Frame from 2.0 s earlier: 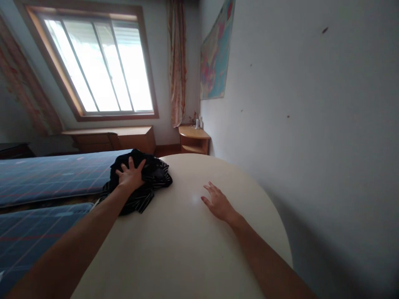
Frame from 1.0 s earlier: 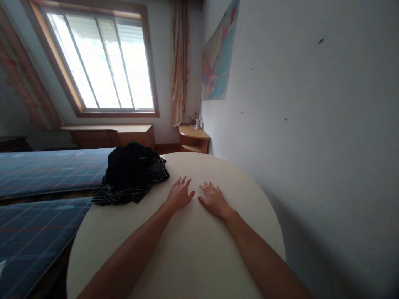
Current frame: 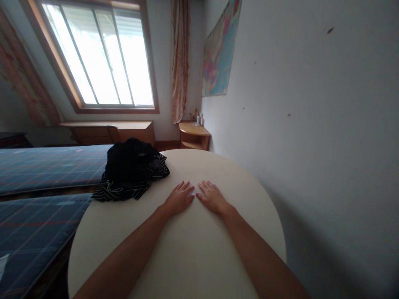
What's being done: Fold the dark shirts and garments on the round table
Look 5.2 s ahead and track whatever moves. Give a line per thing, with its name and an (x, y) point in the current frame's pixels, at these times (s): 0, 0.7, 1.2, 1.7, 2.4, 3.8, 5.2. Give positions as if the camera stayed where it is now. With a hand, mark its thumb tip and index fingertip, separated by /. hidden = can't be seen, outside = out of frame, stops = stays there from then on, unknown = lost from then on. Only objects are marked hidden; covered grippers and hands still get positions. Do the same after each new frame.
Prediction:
black polo shirt with striped cuffs: (129, 155) (129, 155) (129, 155) (128, 155) (166, 186) (181, 205) (193, 195)
left hand: (193, 196)/(194, 188) (192, 197)/(194, 188) (154, 163)/(146, 153) (150, 165)/(142, 153) (203, 195)/(219, 188) (184, 197)/(182, 182) (185, 192)/(185, 180)
right hand: (197, 194)/(198, 184) (197, 194)/(198, 185) (197, 194)/(198, 184) (197, 194)/(199, 184) (218, 179)/(212, 178) (210, 200)/(204, 184) (215, 187)/(218, 187)

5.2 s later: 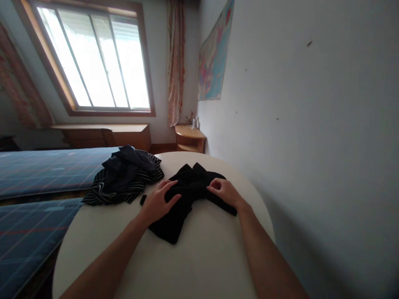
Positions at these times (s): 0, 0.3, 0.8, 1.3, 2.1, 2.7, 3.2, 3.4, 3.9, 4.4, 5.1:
black polo shirt with striped cuffs: (186, 197) (185, 198) (188, 187) (189, 187) (190, 186) (188, 187) (189, 185) (190, 185) (191, 182) (191, 183) (186, 185)
left hand: (178, 194)/(178, 183) (180, 200)/(178, 199) (153, 181)/(155, 173) (171, 191)/(174, 190) (167, 190)/(161, 178) (153, 181)/(148, 175) (171, 203)/(178, 197) (165, 189)/(169, 189) (168, 199)/(172, 188) (162, 185)/(164, 184) (147, 176)/(146, 176)
right hand: (208, 188)/(211, 188) (203, 196)/(204, 191) (228, 175)/(226, 171) (218, 177)/(214, 174) (206, 194)/(207, 179) (209, 187)/(209, 187) (195, 199)/(191, 197) (205, 184)/(202, 183) (229, 173)/(228, 173) (230, 177)/(227, 170) (202, 187)/(202, 186)

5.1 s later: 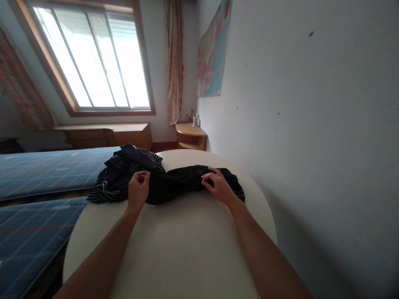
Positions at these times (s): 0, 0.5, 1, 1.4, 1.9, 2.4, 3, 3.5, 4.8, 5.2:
black polo shirt with striped cuffs: (187, 181) (187, 186) (188, 188) (188, 192) (190, 193) (193, 195) (197, 176) (196, 172) (191, 208) (193, 209)
left hand: (149, 173)/(147, 173) (156, 181)/(155, 178) (155, 182)/(155, 174) (147, 176)/(147, 173) (177, 201)/(181, 190) (187, 207)/(188, 192) (193, 184)/(192, 174) (193, 181)/(191, 168) (169, 198)/(163, 189) (179, 204)/(180, 190)
right hand: (203, 183)/(203, 182) (201, 187)/(201, 188) (203, 185)/(201, 185) (206, 181)/(202, 175) (204, 185)/(203, 184) (198, 190)/(201, 183) (201, 174)/(204, 170) (201, 168)/(204, 162) (211, 190)/(215, 194) (210, 195)/(212, 185)

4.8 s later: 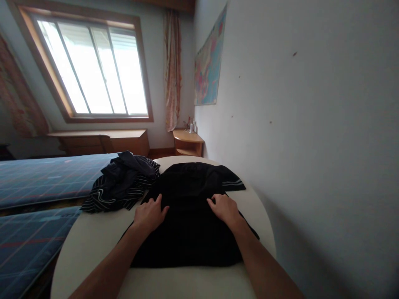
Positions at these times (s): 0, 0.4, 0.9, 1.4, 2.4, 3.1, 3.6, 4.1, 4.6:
black polo shirt with striped cuffs: (189, 216) (190, 217) (193, 226) (194, 230) (195, 230) (196, 231) stops
left hand: (166, 206)/(160, 196) (177, 212)/(177, 197) (187, 215)/(189, 206) (185, 215)/(186, 199) (183, 217)/(187, 204) stops
right hand: (209, 197)/(213, 201) (207, 202)/(210, 192) (218, 196)/(223, 201) (210, 198)/(212, 196) (198, 179)/(201, 173) (197, 189)/(198, 186) (202, 187)/(202, 186) (202, 194)/(200, 186) (204, 195)/(200, 187)

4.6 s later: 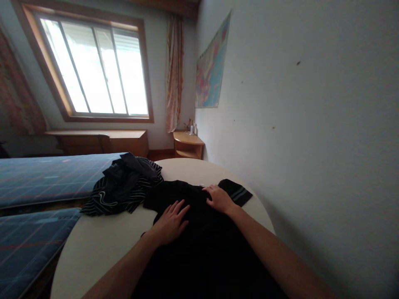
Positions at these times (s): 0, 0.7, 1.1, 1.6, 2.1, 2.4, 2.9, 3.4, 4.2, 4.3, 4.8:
black polo shirt with striped cuffs: (199, 239) (199, 238) (199, 237) (198, 232) (198, 232) (196, 230) (198, 233) (196, 224) (196, 223) (196, 225) (197, 229)
left hand: (186, 222)/(189, 206) (187, 221)/(189, 206) (187, 221)/(189, 207) (186, 219)/(190, 205) (188, 219)/(189, 206) (185, 216)/(184, 202) (187, 209)/(183, 196) (188, 195)/(184, 184) (184, 193)/(183, 184) (183, 196)/(184, 188) (189, 198)/(183, 192)
right hand: (208, 199)/(203, 191) (209, 185)/(206, 182) (213, 184)/(213, 184) (207, 173)/(206, 171) (192, 190)/(194, 184) (191, 186)/(192, 181) (208, 188)/(215, 187) (203, 184)/(210, 178) (221, 177)/(216, 180) (217, 183)/(214, 184) (204, 197)/(210, 186)

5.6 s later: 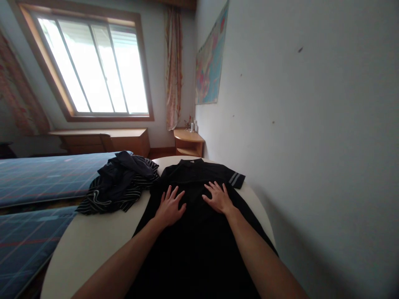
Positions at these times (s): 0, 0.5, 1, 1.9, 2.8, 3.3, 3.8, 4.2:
left hand: (185, 204)/(184, 192) (179, 212)/(177, 198) (192, 194)/(191, 181) (188, 195)/(186, 184) (188, 196)/(187, 186) (188, 197)/(189, 188) stops
right hand: (203, 195)/(205, 185) (195, 205)/(203, 191) (189, 211)/(199, 195) (213, 181)/(220, 180) (225, 181)/(234, 182) (228, 183)/(233, 183) (218, 186)/(210, 174) (213, 186)/(210, 179)

